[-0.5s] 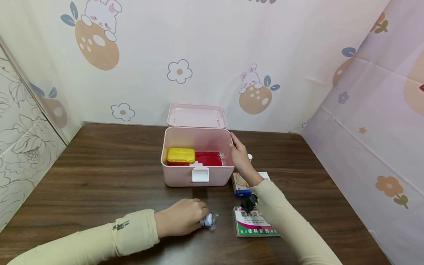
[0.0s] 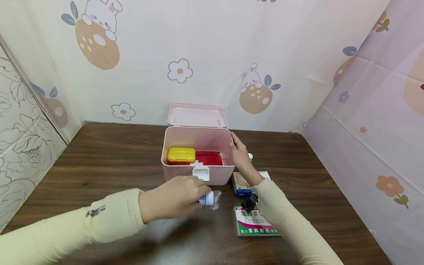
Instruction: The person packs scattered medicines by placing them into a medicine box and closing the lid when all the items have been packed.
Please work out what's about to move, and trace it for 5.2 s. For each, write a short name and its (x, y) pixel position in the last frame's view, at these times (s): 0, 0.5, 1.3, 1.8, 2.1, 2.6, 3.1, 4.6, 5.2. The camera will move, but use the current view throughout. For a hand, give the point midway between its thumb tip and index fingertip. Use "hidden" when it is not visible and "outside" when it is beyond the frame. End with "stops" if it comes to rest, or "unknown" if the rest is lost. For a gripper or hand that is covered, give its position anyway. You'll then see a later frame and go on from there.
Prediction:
wrapped white gauze roll with blue label: (207, 199) (200, 156) (188, 154) (185, 160) (185, 163) (185, 163) (184, 164) (179, 164) (179, 164)
left hand: (212, 202) (206, 160) (193, 157) (189, 161) (188, 163) (187, 164) (189, 163) (172, 134) (172, 134)

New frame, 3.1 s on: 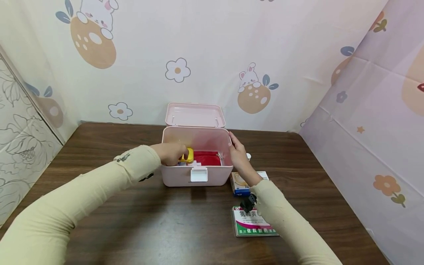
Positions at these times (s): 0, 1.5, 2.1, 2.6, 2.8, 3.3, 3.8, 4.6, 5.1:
small white-capped medicine bottle: (249, 157) (249, 157) (249, 157) (249, 157) (243, 158) (244, 158) (245, 156) (242, 144) (233, 136)
left hand: (187, 163) (170, 134) stops
right hand: (236, 137) (236, 137) (242, 137) (247, 150) (248, 155) (249, 160) (252, 156) (247, 146) (237, 138)

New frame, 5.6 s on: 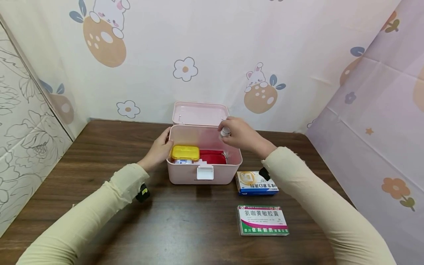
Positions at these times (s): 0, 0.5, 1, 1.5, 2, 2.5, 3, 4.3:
small white-capped medicine bottle: (225, 132) (202, 140) (185, 149) (179, 152) (174, 151) (175, 150) (174, 152) (175, 154)
right hand: (227, 135) (202, 144) (187, 153) (182, 157) (177, 152) (177, 153) (176, 157) (200, 137)

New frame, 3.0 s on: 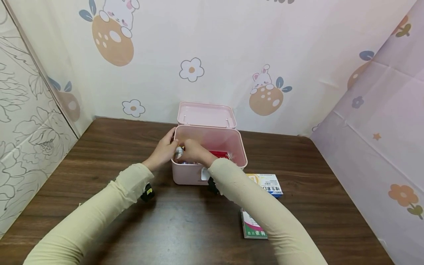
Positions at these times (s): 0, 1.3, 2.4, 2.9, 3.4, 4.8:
blue, white and orange vitamin D box: (265, 184) (265, 184) (265, 184) (265, 184) (269, 190) (284, 147)
right hand: (181, 157) (205, 138) (268, 148) (267, 174) (266, 187) (278, 145)

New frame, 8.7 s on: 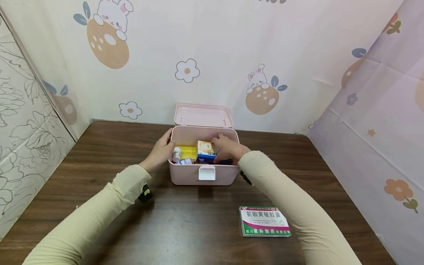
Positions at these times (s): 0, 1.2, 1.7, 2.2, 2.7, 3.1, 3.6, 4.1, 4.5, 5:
white, green and magenta capsule box: (264, 221) (264, 221) (264, 221) (264, 221) (263, 222) (262, 221) (260, 201) (256, 171) (243, 147) (221, 136)
right hand: (218, 153) (238, 141) (256, 165) (258, 199) (261, 225) (261, 224) (260, 203) (254, 172) (241, 149) (221, 136)

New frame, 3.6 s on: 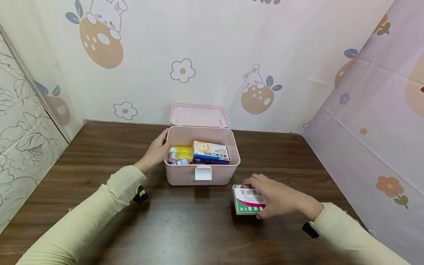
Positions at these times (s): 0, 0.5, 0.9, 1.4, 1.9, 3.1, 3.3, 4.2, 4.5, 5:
white, green and magenta capsule box: (256, 199) (253, 170) (239, 147) (218, 136) (208, 141) (212, 155) (212, 156) stops
right hand: (256, 202) (251, 172) (237, 149) (217, 136) (206, 142) (211, 157) (211, 157) (211, 158) (211, 159) (211, 161)

